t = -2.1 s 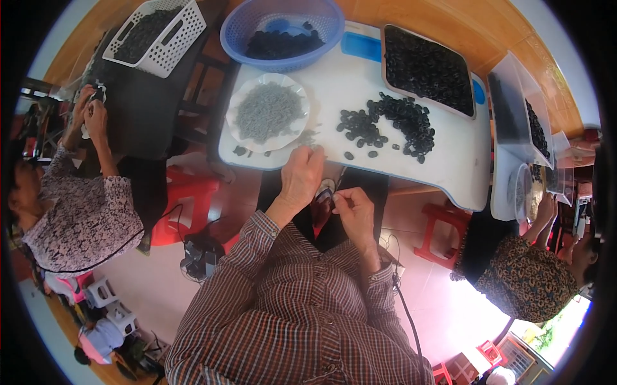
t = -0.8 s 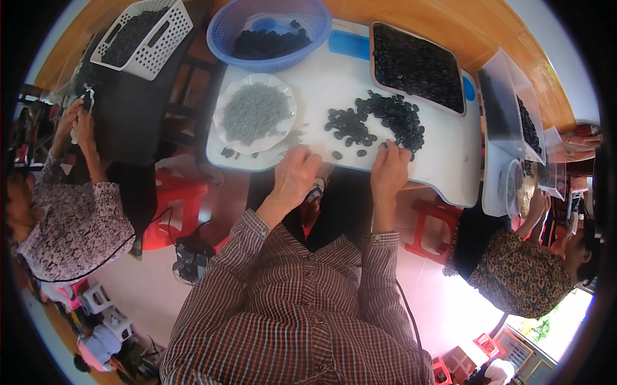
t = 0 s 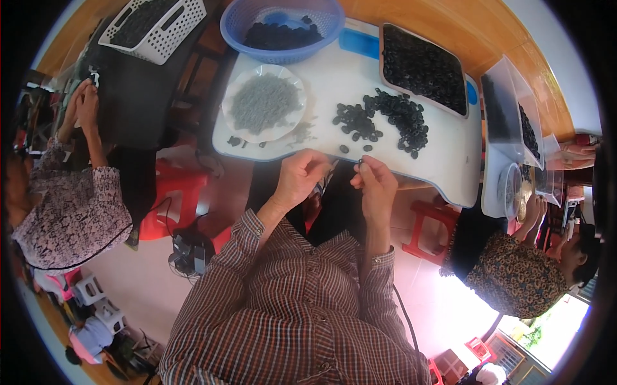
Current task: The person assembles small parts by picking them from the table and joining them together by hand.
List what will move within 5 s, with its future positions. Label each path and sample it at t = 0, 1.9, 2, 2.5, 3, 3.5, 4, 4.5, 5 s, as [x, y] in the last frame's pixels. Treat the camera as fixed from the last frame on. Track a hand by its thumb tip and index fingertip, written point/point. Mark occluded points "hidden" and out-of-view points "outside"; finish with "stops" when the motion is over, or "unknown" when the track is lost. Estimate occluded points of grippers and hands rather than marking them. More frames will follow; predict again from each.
small black plastic clip: [360, 163] [335, 183] stops
left hand: [327, 167]/[325, 161] [327, 175]/[330, 168] [327, 175]/[330, 168] [325, 173]/[329, 167] [325, 174]/[330, 166] [327, 176]/[330, 169] [328, 174]/[329, 170] [328, 175]/[328, 178] [325, 172]/[327, 176]
right hand: [364, 164]/[363, 159] [342, 183]/[344, 174] [342, 183]/[344, 174] [342, 182]/[346, 175] [342, 182]/[345, 175] [338, 185]/[346, 177] [339, 184]/[352, 169] [337, 184]/[350, 168] [336, 183]/[339, 175]

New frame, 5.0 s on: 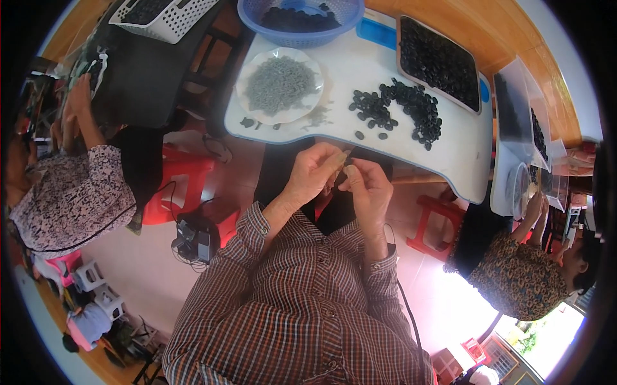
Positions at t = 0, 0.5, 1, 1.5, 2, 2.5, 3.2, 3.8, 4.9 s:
small black plastic clip: [347, 167] [350, 164] [350, 160] [367, 159] [372, 159] [369, 159] [364, 160] [364, 160] [355, 164]
black oval plastic cap: [360, 135] [360, 135] [360, 135] [360, 135] [360, 135] [358, 137] [353, 148] [348, 151] [346, 155]
left hand: [340, 157]/[341, 161] [343, 158]/[345, 163] [341, 151]/[342, 162] [350, 144]/[349, 142] [355, 142]/[356, 132] [356, 143]/[354, 135] [345, 152]/[352, 140] [342, 154]/[349, 145] [342, 164]/[348, 147]
right hand: [351, 168]/[354, 161] [353, 165]/[350, 168] [357, 167]/[357, 157] [369, 164]/[368, 162] [375, 164]/[373, 160] [374, 164]/[375, 155] [369, 165]/[369, 157] [368, 163]/[367, 158] [363, 168]/[363, 158]

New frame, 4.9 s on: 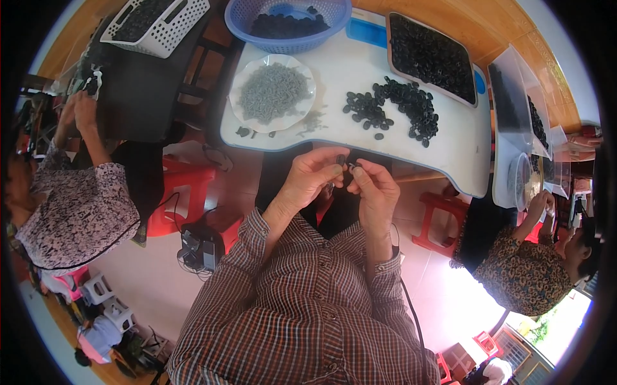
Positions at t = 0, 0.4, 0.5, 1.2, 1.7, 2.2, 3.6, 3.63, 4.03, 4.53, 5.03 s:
small black plastic clip: [352, 167] [349, 169] [348, 169] [349, 168] [348, 168] [349, 168] [346, 172] [346, 172] [346, 176] stops
black oval plastic cap: [341, 159] [341, 161] [342, 162] [345, 165] [345, 165] [346, 166] [345, 171] [344, 171] [343, 175] [341, 174] [340, 179]
left hand: [339, 168]/[344, 151] [338, 170]/[345, 152] [339, 170]/[346, 152] [343, 174]/[350, 156] [342, 174]/[349, 157] [343, 174]/[352, 156] [343, 177]/[348, 164] [343, 177]/[347, 164] [342, 179]/[347, 167] [340, 180]/[345, 167] [338, 184]/[345, 174]
right hand: [360, 170]/[360, 161] [357, 172]/[357, 162] [357, 172]/[357, 162] [357, 172]/[357, 164] [356, 173]/[356, 164] [355, 172]/[355, 163] [353, 174]/[353, 167] [353, 174]/[353, 167] [351, 178]/[350, 175] [350, 178]/[346, 177] [349, 181]/[345, 181]

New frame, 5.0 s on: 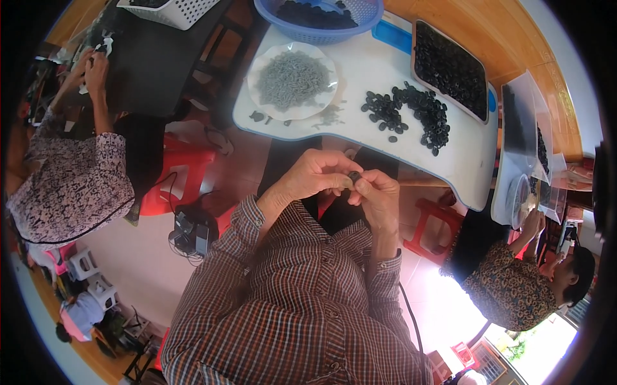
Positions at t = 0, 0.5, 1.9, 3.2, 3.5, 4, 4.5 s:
left hand: [351, 181]/[358, 171] [352, 183]/[360, 173] [338, 26]/[328, 17] [377, 136]/[381, 126] [376, 140]/[380, 128] [372, 141]/[379, 133] [374, 139]/[382, 130]
right hand: [362, 180]/[357, 179] [361, 180]/[360, 180] [366, 167]/[361, 170] [369, 164]/[367, 163] [382, 155]/[382, 152] [385, 145]/[387, 139] [388, 150]/[387, 147]

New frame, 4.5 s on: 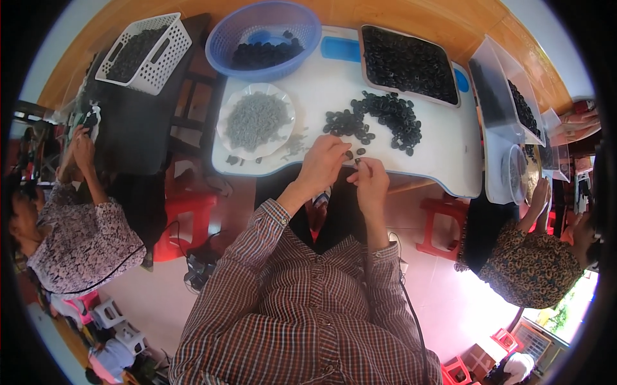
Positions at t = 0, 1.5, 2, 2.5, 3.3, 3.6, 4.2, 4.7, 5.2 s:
small black plastic clip: hidden [321, 185] [327, 184] [329, 181] [328, 182] [329, 182] [331, 183] [334, 182] [337, 182]
tiny gray pin: hidden hidden hidden hidden hidden hidden [313, 153] [321, 167] [330, 172]
left hand: [343, 157]/[349, 145] [319, 178]/[320, 187] [312, 176]/[308, 182] [305, 160]/[301, 156] [303, 160]/[300, 154] [306, 157]/[301, 154] [309, 156]/[308, 152] [316, 168]/[320, 167] [322, 176]/[328, 179]
right hand: [362, 163]/[361, 160] [328, 189]/[324, 180] [332, 188]/[332, 181] stops

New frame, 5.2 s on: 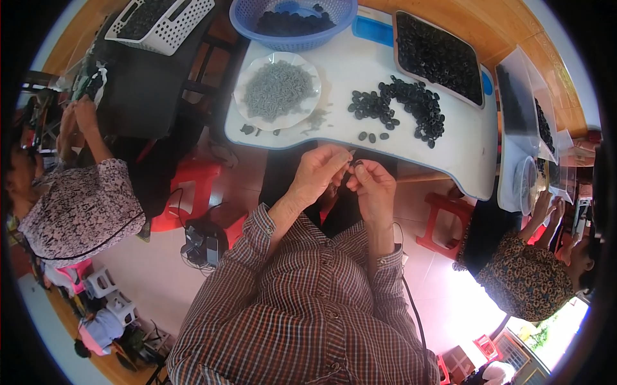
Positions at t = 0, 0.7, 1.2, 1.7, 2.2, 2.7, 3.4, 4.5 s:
left hand: [344, 155]/[349, 159] [349, 157]/[352, 163] [348, 160]/[350, 164] [348, 162]/[348, 164] [346, 160]/[349, 160] [348, 161]/[347, 159] [352, 162]/[349, 162] [357, 143]/[355, 139]

